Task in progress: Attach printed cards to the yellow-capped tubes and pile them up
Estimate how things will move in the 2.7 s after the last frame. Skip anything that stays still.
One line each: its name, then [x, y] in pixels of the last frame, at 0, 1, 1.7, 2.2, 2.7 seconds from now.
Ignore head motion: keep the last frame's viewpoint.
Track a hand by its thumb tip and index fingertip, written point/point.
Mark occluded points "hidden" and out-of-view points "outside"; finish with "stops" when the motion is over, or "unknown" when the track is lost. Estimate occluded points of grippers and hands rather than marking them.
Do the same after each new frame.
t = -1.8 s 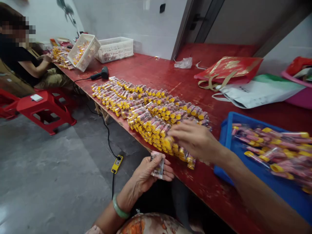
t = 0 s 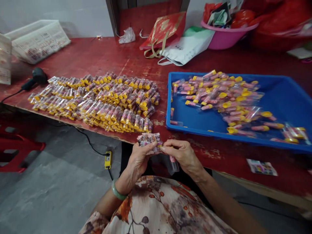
stack of printed cards: [149, 141] [157, 141] [159, 143] [161, 143] [156, 142]
yellow-capped pink tube: [171, 159] [187, 161] [181, 162] [185, 164] [182, 161]
left hand: [158, 142]/[155, 139] [167, 140]/[161, 135] [170, 142]/[165, 142] [172, 141]/[166, 140] [170, 140]/[163, 139]
right hand: [161, 147]/[162, 151] [189, 164]/[192, 158] [179, 165]/[188, 166] [181, 168]/[191, 167] [179, 166]/[188, 166]

